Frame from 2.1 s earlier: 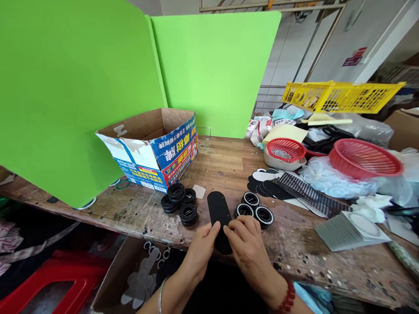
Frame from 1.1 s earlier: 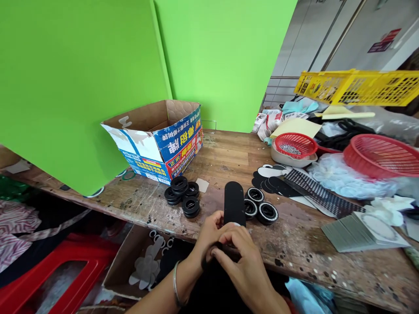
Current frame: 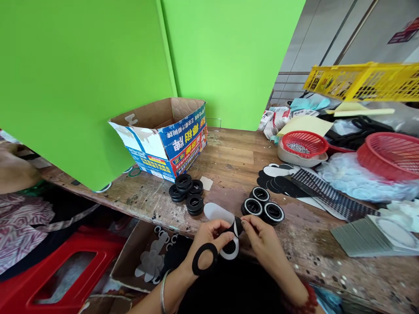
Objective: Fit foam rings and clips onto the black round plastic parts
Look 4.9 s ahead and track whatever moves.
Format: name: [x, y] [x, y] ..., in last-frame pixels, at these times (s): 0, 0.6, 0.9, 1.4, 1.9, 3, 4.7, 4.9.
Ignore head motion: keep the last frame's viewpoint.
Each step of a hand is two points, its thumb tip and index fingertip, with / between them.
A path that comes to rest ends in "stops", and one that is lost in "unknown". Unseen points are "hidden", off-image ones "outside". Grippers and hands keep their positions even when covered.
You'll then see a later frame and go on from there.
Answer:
oblong foam ring backing strip: [224, 223] [229, 232] [228, 234] [224, 237] [224, 233] hidden hidden hidden
black foam ring: [205, 259] [203, 254] [205, 256] [200, 251] [199, 250] hidden [121, 256] [163, 258]
black foam ring: [238, 227] [256, 210] [242, 210] [226, 216] [233, 215] hidden [140, 227] [177, 222]
black foam ring: [242, 202] [236, 208] [233, 212] [230, 209] [228, 206] [228, 213] [215, 221] [210, 222]
right hand: [241, 220]/[237, 228] [263, 209]/[259, 214] [253, 213]/[249, 213] [234, 233]/[224, 229] [242, 214]/[241, 223] [228, 223]/[219, 220] [229, 241]/[219, 226] [224, 247]/[212, 231]

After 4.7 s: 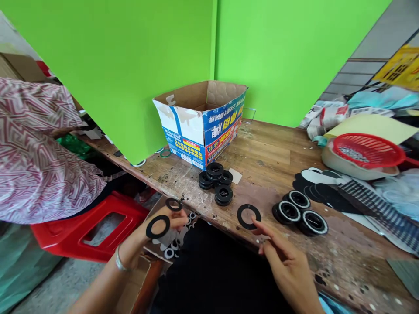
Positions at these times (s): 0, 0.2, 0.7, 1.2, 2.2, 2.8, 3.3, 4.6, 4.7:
black foam ring: [158, 227] [198, 239] [239, 253] [272, 228] [226, 240] [227, 239] [228, 236] [207, 260] [206, 260]
black foam ring: [174, 205] [212, 209] [251, 214] [274, 197] [229, 213] [229, 212] [230, 208] [212, 223] [212, 223]
black foam ring: [249, 216] [246, 217] [279, 242] [315, 236] [263, 225] [263, 225] [261, 225] [223, 190] [223, 190]
black round plastic part: [287, 213] [287, 213] [287, 213] [288, 211] [262, 229] [263, 229] [260, 229] [222, 192] [222, 192]
left hand: [200, 224]/[194, 223] [240, 229]/[234, 218] [271, 240]/[273, 234] [300, 223]/[297, 198] [262, 223]/[251, 228] [262, 223]/[251, 228] [261, 221]/[251, 217] [239, 233]/[231, 233] [237, 234]/[231, 235]
right hand: [264, 241]/[253, 222] [260, 245]/[248, 227] [298, 240]/[295, 249] [336, 239]/[329, 253] [272, 225]/[269, 226] [272, 224]/[270, 230] [271, 227]/[279, 237] [249, 190]/[252, 194] [275, 197]/[280, 199]

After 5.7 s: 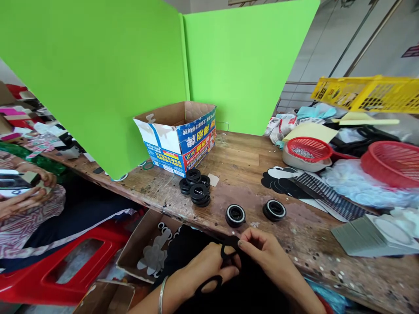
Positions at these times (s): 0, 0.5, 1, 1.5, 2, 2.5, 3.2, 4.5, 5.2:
black foam ring: [209, 285] [207, 237] [206, 226] [206, 228] [209, 228] [206, 222] [190, 239] [251, 224] [249, 215]
black foam ring: [230, 247] [239, 210] [235, 211] [235, 211] [234, 213] [235, 212] [220, 189] stops
black round plastic part: [235, 215] [236, 213] [234, 213] [234, 214] [234, 215] [234, 216] [219, 191] stops
black round plastic part: [274, 210] [274, 210] [274, 210] [274, 210] [274, 210] [274, 210] [274, 210] [274, 210] [248, 222]
left hand: [234, 273]/[238, 271] [232, 213]/[226, 218] [230, 205]/[226, 214] [230, 205]/[225, 214] [233, 207]/[225, 209] [225, 197]/[228, 209] [216, 211]/[217, 220] [240, 206]/[233, 212] [244, 208]/[238, 218]
right hand: [236, 240]/[243, 249] [244, 205]/[243, 208] [240, 205]/[240, 210] [239, 206]/[241, 211] [241, 210]/[247, 218] [227, 208]/[233, 207] [218, 194]/[221, 185] [260, 227]/[263, 238] [257, 214]/[257, 219]

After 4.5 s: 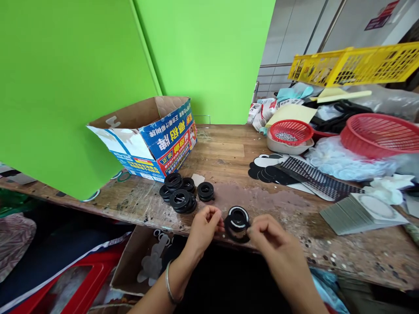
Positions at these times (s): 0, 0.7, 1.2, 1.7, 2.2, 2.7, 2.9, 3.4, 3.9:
black foam ring: [238, 229] [237, 215] [237, 215] [238, 216] [236, 213] [221, 191] [203, 189] [206, 188] [183, 120]
black foam ring: [180, 198] [180, 198] [180, 198] [180, 198] [180, 198] [179, 197] [182, 199] [183, 197] [105, 116]
black round plastic part: [181, 200] [181, 200] [181, 200] [181, 200] [181, 200] [180, 200] [183, 201] [184, 199] [108, 118]
black round plastic part: [206, 192] [206, 192] [206, 192] [206, 192] [206, 192] [206, 192] [202, 196] [204, 195] [173, 132]
black round plastic part: [238, 219] [237, 219] [237, 219] [237, 219] [235, 215] [219, 195] [201, 192] [203, 190] [177, 123]
black round plastic part: [186, 208] [186, 208] [186, 208] [186, 208] [186, 208] [186, 208] [187, 208] [189, 203] [105, 123]
left hand: [226, 209]/[221, 214] [230, 211]/[227, 220] [233, 213]/[228, 218] [236, 213]/[232, 212] [221, 198]/[231, 214] [189, 214]/[185, 206] [186, 213]/[182, 192] [188, 209]/[182, 194] [116, 126]/[82, 101]
right hand: [247, 231]/[251, 243] [246, 213]/[246, 218] [244, 212]/[245, 218] [247, 213]/[254, 223] [229, 217]/[234, 211] [214, 197]/[215, 182] [202, 203]/[198, 184] [203, 201]/[197, 180] [164, 133]/[178, 113]

